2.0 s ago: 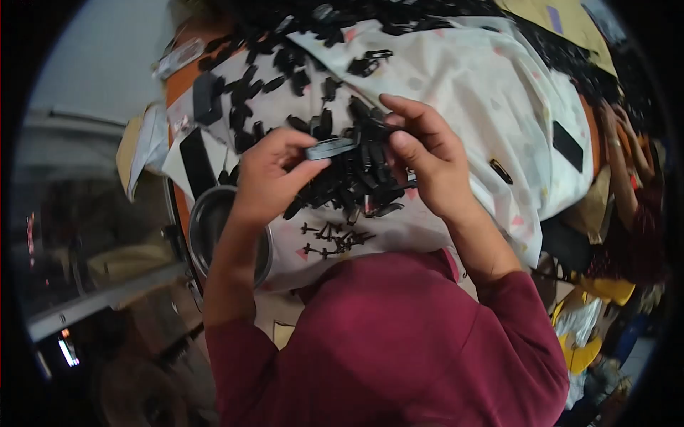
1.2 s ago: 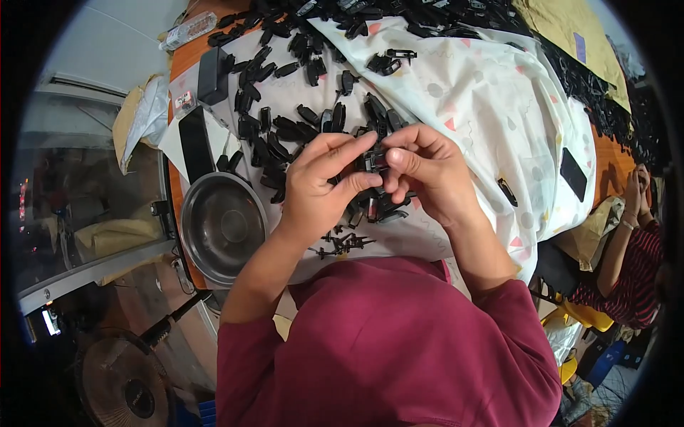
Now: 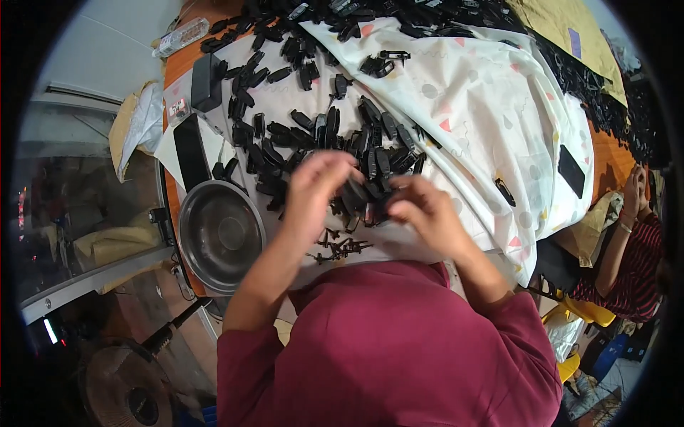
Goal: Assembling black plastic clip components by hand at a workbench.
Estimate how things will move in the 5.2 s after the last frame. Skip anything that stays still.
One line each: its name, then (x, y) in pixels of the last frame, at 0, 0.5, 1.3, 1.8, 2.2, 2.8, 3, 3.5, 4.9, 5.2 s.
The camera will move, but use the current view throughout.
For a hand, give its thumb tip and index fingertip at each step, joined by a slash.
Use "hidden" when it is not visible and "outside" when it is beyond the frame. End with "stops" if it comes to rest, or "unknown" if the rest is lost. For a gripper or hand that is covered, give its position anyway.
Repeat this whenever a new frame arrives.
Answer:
black plastic clip shell: hidden hidden (376, 177) (380, 183) (388, 192) hidden hidden hidden hidden hidden
black plastic clip frame: hidden (409, 192) (390, 172) (393, 184) hidden hidden hidden hidden hidden hidden
black plastic clip shell: hidden hidden hidden hidden hidden (323, 106) (340, 140) (367, 171) hidden hidden
black plastic clip frame: hidden hidden hidden hidden hidden (408, 193) (402, 140) (393, 170) hidden hidden
left hand: (337, 161)/(344, 154) (336, 113)/(329, 107) (377, 193)/(357, 180) (382, 199)/(374, 171) (366, 178)/(381, 177) (333, 118)/(319, 113) (367, 150)/(352, 130) (385, 191)/(366, 162) (260, 225)/(250, 214) (273, 204)/(270, 186)
right hand: (396, 202)/(397, 185) (422, 202)/(419, 189) (412, 174)/(398, 153) (397, 182)/(392, 179) (391, 202)/(400, 176) (411, 198)/(407, 187) (414, 162)/(405, 146) (409, 167)/(404, 168) (399, 230)/(394, 198) (405, 218)/(403, 203)

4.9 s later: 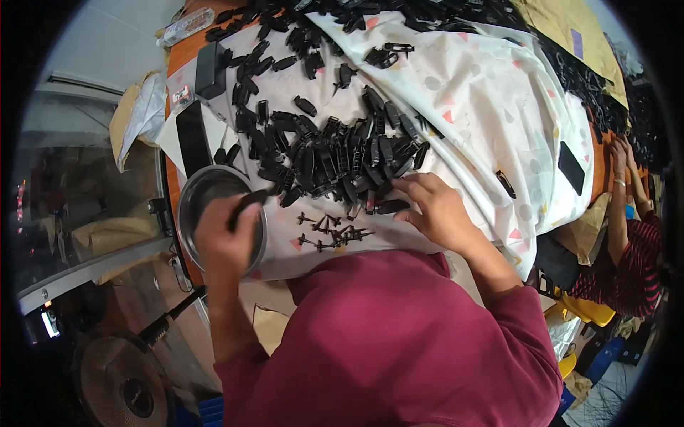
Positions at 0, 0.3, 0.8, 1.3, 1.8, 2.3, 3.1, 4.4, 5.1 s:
black plastic clip frame: (391, 206) (389, 203) (419, 171) (415, 169) hidden hidden hidden hidden hidden
black plastic clip shell: hidden hidden (355, 156) (379, 162) (387, 162) hidden hidden hidden hidden
black plastic clip shell: hidden hidden hidden hidden hidden hidden (352, 120) (381, 153) hidden
black plastic clip frame: hidden hidden hidden hidden hidden (394, 195) (414, 129) hidden hidden
left hand: (260, 213)/(250, 202) (274, 193)/(271, 175) (346, 154)/(346, 146) (380, 178)/(385, 146) (390, 174)/(382, 134) (310, 129)/(316, 121) (349, 131)/(343, 117) (360, 147)/(378, 139) (288, 132)/(295, 120)
right hand: (399, 221)/(395, 187) (406, 209)/(404, 194) (413, 179)/(415, 172) (407, 182)/(407, 159) (402, 180)/(409, 155) (404, 213)/(403, 199) (426, 133)/(409, 111) (393, 173)/(394, 166) (404, 204)/(403, 198)

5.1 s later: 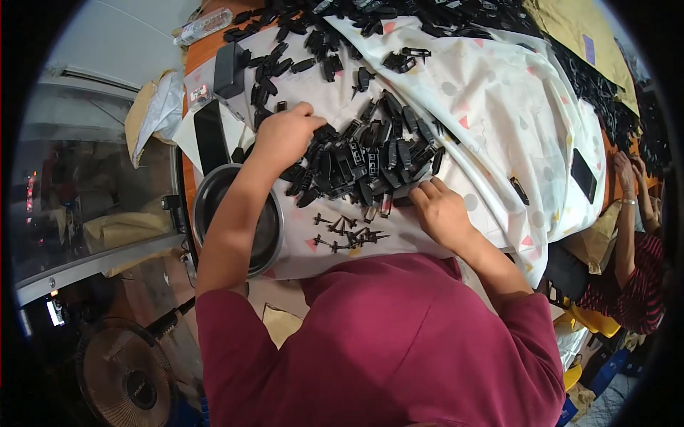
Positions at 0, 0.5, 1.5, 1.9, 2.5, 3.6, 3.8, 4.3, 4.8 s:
black plastic clip shell: (324, 131) (351, 126) (396, 168) (406, 170) hidden hidden hidden hidden hidden
black plastic clip frame: (406, 192) (414, 153) (411, 170) hidden hidden hidden hidden hidden hidden
black plastic clip shell: hidden hidden hidden hidden hidden (381, 142) (381, 147) (405, 154) hidden
black plastic clip frame: hidden hidden hidden hidden (426, 133) (401, 142) (400, 149) hidden hidden
left hand: (308, 131)/(316, 119) (346, 136)/(333, 123) (391, 177)/(397, 151) (381, 160)/(395, 149) (308, 100)/(308, 101) (381, 156)/(381, 127) (385, 162)/(383, 133) (389, 156)/(394, 136) (250, 220)/(243, 201)
right hand: (421, 206)/(420, 200) (417, 164)/(416, 127) (421, 167)/(429, 175) (414, 182)/(419, 170) (431, 166)/(426, 150) (409, 134)/(405, 135) (411, 137)/(412, 142) (408, 167)/(413, 145) (442, 157)/(439, 141)

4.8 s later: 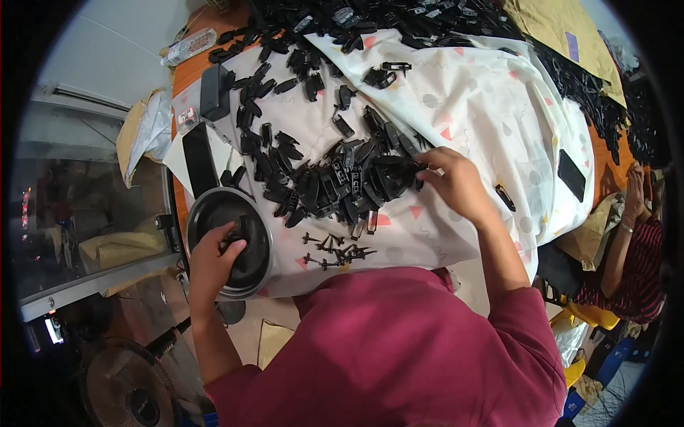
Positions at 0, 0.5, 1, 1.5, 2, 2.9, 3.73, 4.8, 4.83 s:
black plastic clip shell: hidden hidden hidden (283, 138) (345, 138) (368, 162) hidden hidden hidden
black plastic clip shell: hidden hidden hidden hidden hidden hidden (339, 121) (321, 159) (322, 160)
left hand: (242, 241)/(234, 222) (354, 152)/(349, 138) (365, 158)/(363, 145) (276, 135)/(281, 130) (342, 152)/(344, 128) (369, 170)/(371, 149) (339, 134)/(333, 123) (322, 163)/(320, 150) (324, 165)/(322, 151)
right hand: (426, 171)/(422, 155) (381, 191)/(386, 172) (406, 163)/(409, 152) (350, 146)/(349, 135) (371, 150)/(370, 134) (395, 186)/(385, 158) (424, 171)/(424, 162) (443, 143)/(445, 134) (443, 141)/(446, 132)

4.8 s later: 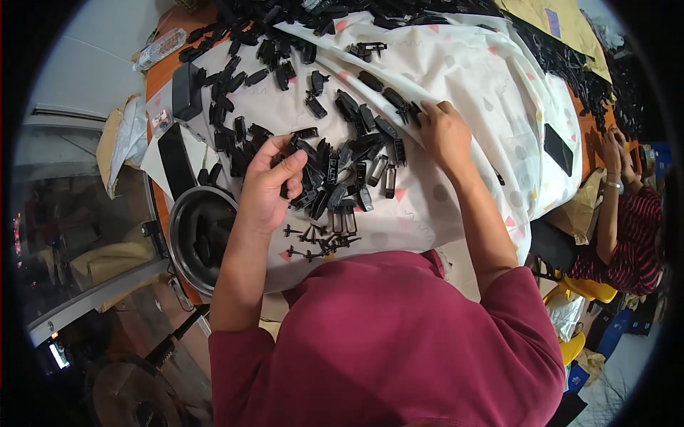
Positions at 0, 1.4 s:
black plastic clip shell: (294, 148) (363, 165)
black plastic clip frame: (416, 112) (414, 157)
left hand: (296, 154)/(294, 139) (380, 184)/(367, 154)
right hand: (420, 119)/(422, 110) (411, 170)/(405, 144)

